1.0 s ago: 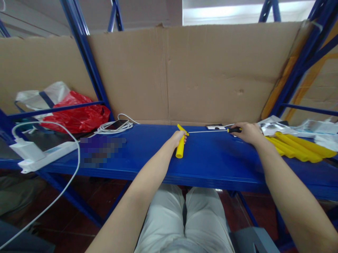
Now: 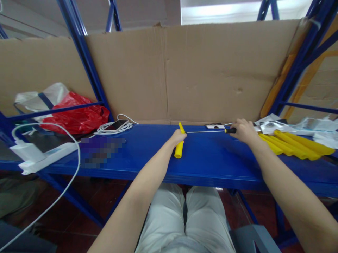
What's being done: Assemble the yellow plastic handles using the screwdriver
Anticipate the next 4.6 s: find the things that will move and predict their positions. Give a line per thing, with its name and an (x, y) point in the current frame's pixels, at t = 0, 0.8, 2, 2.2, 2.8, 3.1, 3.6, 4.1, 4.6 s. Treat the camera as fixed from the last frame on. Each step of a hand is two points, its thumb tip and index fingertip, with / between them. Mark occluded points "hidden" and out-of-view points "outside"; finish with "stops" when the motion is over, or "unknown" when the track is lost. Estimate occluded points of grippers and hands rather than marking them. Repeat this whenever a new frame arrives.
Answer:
right hand: (229, 131)/(230, 129) (231, 135)/(229, 132) (230, 135)/(230, 134) (231, 134)/(230, 132) (232, 135)/(231, 133) (232, 135)/(232, 132) (231, 137)/(230, 134) (231, 137)/(232, 134) (231, 138)/(230, 136)

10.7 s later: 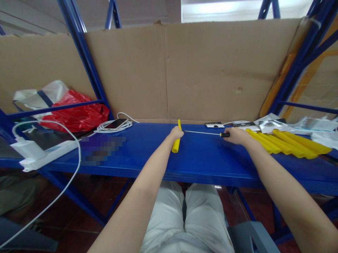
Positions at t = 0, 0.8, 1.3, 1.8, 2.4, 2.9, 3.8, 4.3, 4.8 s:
yellow plastic T-shaped handle: (178, 136) (181, 139) (185, 141) (185, 140) (186, 141) (185, 140) (188, 137) (208, 131) (201, 131)
black and yellow screwdriver: (220, 135) (211, 140) (207, 140) stops
left hand: (181, 133)/(181, 132) (184, 136)/(186, 135) (189, 136)/(193, 135) (190, 137)/(194, 134) (192, 137)/(196, 136) (189, 136)/(192, 134) (194, 133)/(196, 132) (213, 127)/(215, 126) (206, 128)/(206, 126)
right hand: (225, 137)/(224, 136) (215, 142)/(215, 141) (203, 137)/(201, 135) (194, 131)/(192, 132) (197, 132)/(196, 133) (205, 127)/(204, 128) (224, 130)/(222, 131) (225, 131)/(222, 133) (221, 131)/(216, 130)

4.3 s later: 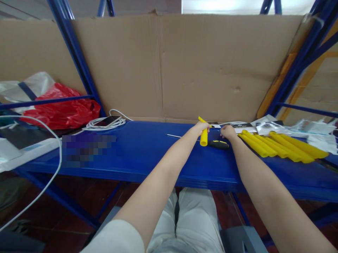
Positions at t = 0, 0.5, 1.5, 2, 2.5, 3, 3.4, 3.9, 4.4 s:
yellow plastic T-shaped handle: (204, 131) (198, 131) (176, 137) (176, 137) (175, 137) (174, 137) (174, 137) (168, 135) (168, 135)
black and yellow screwdriver: (201, 141) (201, 141) (201, 141) (201, 141) (201, 141) (201, 141) (202, 141) (213, 131) (211, 125)
left hand: (210, 128)/(211, 126) (202, 129)/(202, 126) (180, 133)/(177, 125) (180, 134)/(179, 126) (179, 133)/(178, 125) (179, 133)/(177, 125) (178, 132)/(176, 124) (173, 130)/(171, 124) (174, 130)/(171, 124)
right hand: (222, 132)/(218, 134) (217, 132)/(212, 130) (217, 134)/(209, 133) (216, 133)/(209, 131) (218, 129)/(216, 133) (216, 137)/(218, 141) (211, 146)/(212, 145) (222, 134)/(222, 130) (219, 128)/(221, 124)

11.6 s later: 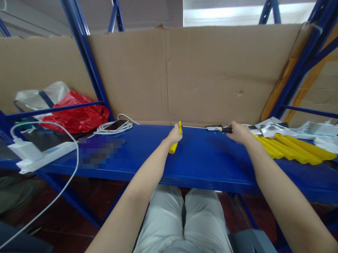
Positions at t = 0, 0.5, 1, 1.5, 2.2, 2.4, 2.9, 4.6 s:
right hand: (227, 132)/(227, 127) (230, 129)/(231, 126) (230, 132)/(229, 128) (229, 132)/(228, 129) (228, 134)/(228, 131) (228, 134)/(228, 130) (228, 134)/(228, 131) (226, 137)/(226, 136)

